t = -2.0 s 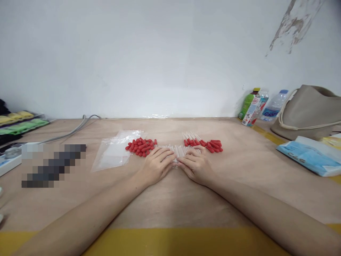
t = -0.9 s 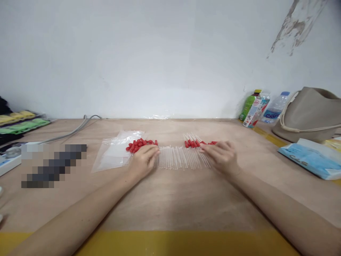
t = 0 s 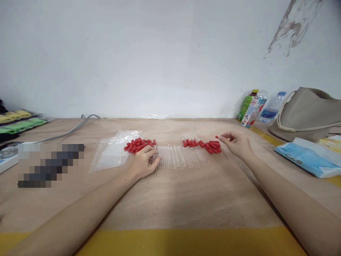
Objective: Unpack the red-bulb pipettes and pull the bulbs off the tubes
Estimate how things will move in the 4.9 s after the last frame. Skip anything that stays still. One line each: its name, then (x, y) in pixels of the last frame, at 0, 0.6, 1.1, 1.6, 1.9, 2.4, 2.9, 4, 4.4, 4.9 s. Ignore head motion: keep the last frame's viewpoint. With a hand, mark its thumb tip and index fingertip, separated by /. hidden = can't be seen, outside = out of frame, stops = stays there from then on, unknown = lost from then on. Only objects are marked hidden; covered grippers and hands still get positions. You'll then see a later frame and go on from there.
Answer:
red rubber bulb: hidden (202, 143) (203, 144) (202, 134) (191, 151) (182, 163) (183, 168) (220, 137) (219, 137) (214, 139)
clear pipette tube: hidden (196, 137) (198, 137) (197, 126) (182, 149) (177, 164) (177, 167) (175, 145) (192, 153) hidden
left hand: (160, 156)/(160, 154) (155, 148)/(157, 147) (154, 147)/(157, 144) (154, 147)/(157, 144) (163, 154)/(166, 143) (176, 164)/(179, 162) (175, 168)/(178, 168) (172, 150)/(177, 147) (189, 156)/(191, 156) (176, 163)/(178, 158)
right hand: (219, 137)/(221, 138) (220, 135)/(219, 138) (203, 140)/(206, 143) (200, 131)/(203, 136) (192, 151)/(190, 146) (182, 164)/(181, 160) (184, 168)/(181, 165) (219, 136)/(220, 136) (221, 139)/(220, 136) (218, 138)/(218, 138)

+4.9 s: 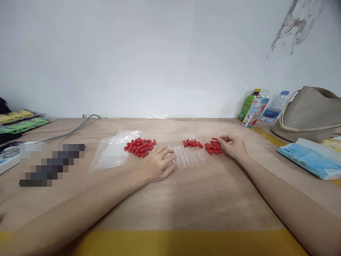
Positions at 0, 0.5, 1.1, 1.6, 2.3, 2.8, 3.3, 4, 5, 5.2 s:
red rubber bulb: hidden hidden hidden (198, 143) (182, 157) (176, 164) (179, 167) (225, 135) (214, 143) (194, 131)
clear pipette tube: hidden hidden hidden (193, 137) (174, 156) (173, 164) (173, 167) (177, 148) hidden hidden
left hand: (176, 164)/(177, 159) (166, 179)/(170, 156) (160, 155)/(165, 149) (161, 155)/(165, 152) (167, 161)/(172, 154) (170, 165)/(173, 162) (166, 166)/(169, 166) (172, 151)/(174, 154) (164, 158)/(170, 155) (164, 159)/(169, 155)
right hand: (219, 139)/(219, 139) (223, 138)/(220, 137) (222, 132)/(221, 133) (197, 146)/(195, 144) (190, 159)/(185, 156) (177, 167)/(174, 160) (184, 166)/(179, 166) (224, 134)/(227, 135) (207, 141)/(209, 143) (200, 141)/(203, 146)

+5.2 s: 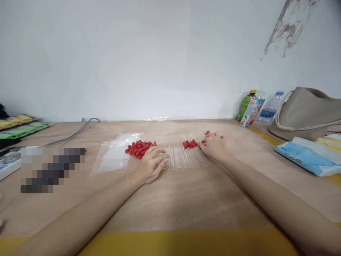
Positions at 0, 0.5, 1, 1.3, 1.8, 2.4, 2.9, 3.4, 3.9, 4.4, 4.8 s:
red rubber bulb: (200, 145) (201, 134) (185, 162) (183, 165) (185, 167) (218, 137) (215, 142) (212, 141) hidden hidden hidden
clear pipette tube: (194, 139) (193, 127) (176, 162) (177, 165) (179, 168) (185, 149) hidden hidden hidden hidden hidden
red rubber bulb: hidden hidden hidden hidden hidden hidden hidden (194, 143) (193, 141) (186, 162) (181, 166)
clear pipette tube: hidden hidden hidden hidden hidden hidden hidden (190, 136) (188, 136) (176, 162) (177, 166)
left hand: (165, 160)/(170, 157) (166, 160)/(170, 154) (172, 164)/(175, 161) (174, 166)/(177, 164) (173, 169)/(176, 168) (177, 151)/(183, 150) (201, 167)/(196, 158) (163, 156)/(166, 152) (165, 156)/(167, 153) (172, 163)/(176, 157) (174, 168)/(177, 166)
right hand: (200, 142)/(203, 147) (203, 136)/(204, 139) (188, 164)/(187, 161) (183, 165)/(180, 162) (188, 168)/(184, 168) (220, 138)/(220, 137) (213, 145)/(214, 145) (206, 139)/(206, 141) (189, 139)/(192, 143) (189, 163)/(187, 162) (180, 167)/(180, 164)

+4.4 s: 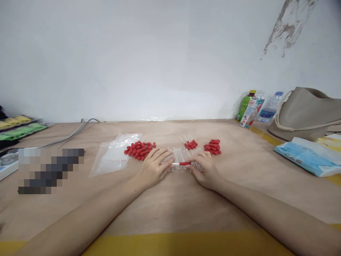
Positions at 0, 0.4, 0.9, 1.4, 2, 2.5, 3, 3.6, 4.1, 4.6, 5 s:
red rubber bulb: (185, 164) (180, 167) (183, 170) (215, 137) (217, 137) (215, 141) hidden hidden hidden hidden hidden
clear pipette tube: (175, 164) (176, 167) (177, 170) (173, 150) (190, 153) hidden hidden hidden hidden hidden hidden
red rubber bulb: hidden hidden hidden hidden hidden hidden (192, 142) (192, 137) (183, 166) (182, 169) (207, 149)
clear pipette tube: hidden hidden hidden hidden hidden hidden (184, 137) (184, 130) (177, 165) (177, 169) (166, 158)
left hand: (171, 164)/(175, 158) (174, 169)/(176, 167) (173, 171)/(176, 171) (165, 157)/(169, 153) (188, 158)/(188, 161) (174, 168)/(174, 162) (163, 159)/(164, 159) (163, 158)/(164, 146) (174, 169)/(177, 163) (175, 171)/(178, 171) (157, 161)/(161, 158)
right hand: (188, 164)/(186, 163) (179, 169)/(179, 165) (185, 170)/(181, 169) (215, 140)/(211, 138) (220, 138)/(219, 136) (218, 139)/(219, 140) (189, 141)/(191, 143) (192, 136)/(194, 140) (186, 167)/(181, 164) (182, 170)/(180, 168) (208, 152)/(206, 149)

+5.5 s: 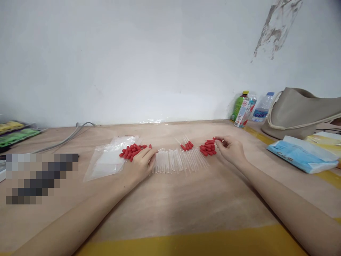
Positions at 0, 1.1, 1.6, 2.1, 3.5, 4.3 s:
clear pipette tube: (161, 151) (160, 159) hidden hidden hidden hidden
red rubber bulb: hidden (191, 144) (191, 144) (190, 145) (177, 168) (178, 172)
clear pipette tube: hidden (186, 138) (186, 138) (185, 139) (171, 168) (171, 172)
left hand: (154, 155)/(158, 153) (157, 162)/(160, 159) (159, 162)/(161, 160) (159, 162)/(161, 160) (169, 170)/(172, 169) (168, 173)/(172, 173)
right hand: (218, 140)/(215, 139) (215, 139)/(215, 139) (220, 133)/(217, 135) (191, 145)/(193, 145) (176, 169)/(174, 168) (179, 173)/(176, 170)

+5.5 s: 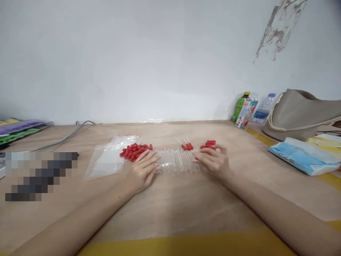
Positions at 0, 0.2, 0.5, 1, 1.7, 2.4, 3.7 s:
red rubber bulb: (196, 158) (209, 144) (224, 132) (216, 137) (213, 141) hidden hidden
clear pipette tube: (165, 164) (167, 157) (181, 153) hidden hidden hidden hidden
red rubber bulb: hidden hidden hidden (191, 146) (191, 146) (190, 146) (178, 172)
clear pipette tube: hidden hidden hidden (187, 139) (187, 139) (185, 139) (173, 173)
left hand: (160, 168)/(164, 166) (160, 160)/(164, 157) (174, 158)/(181, 155) (195, 180)/(191, 164) (171, 178)/(177, 169) (175, 179)/(174, 163) (170, 173)/(174, 173)
right hand: (195, 159)/(191, 155) (204, 145)/(206, 141) (223, 133)/(222, 131) (219, 137)/(219, 136) (220, 134)/(219, 136) (191, 147)/(193, 146) (180, 173)/(178, 172)

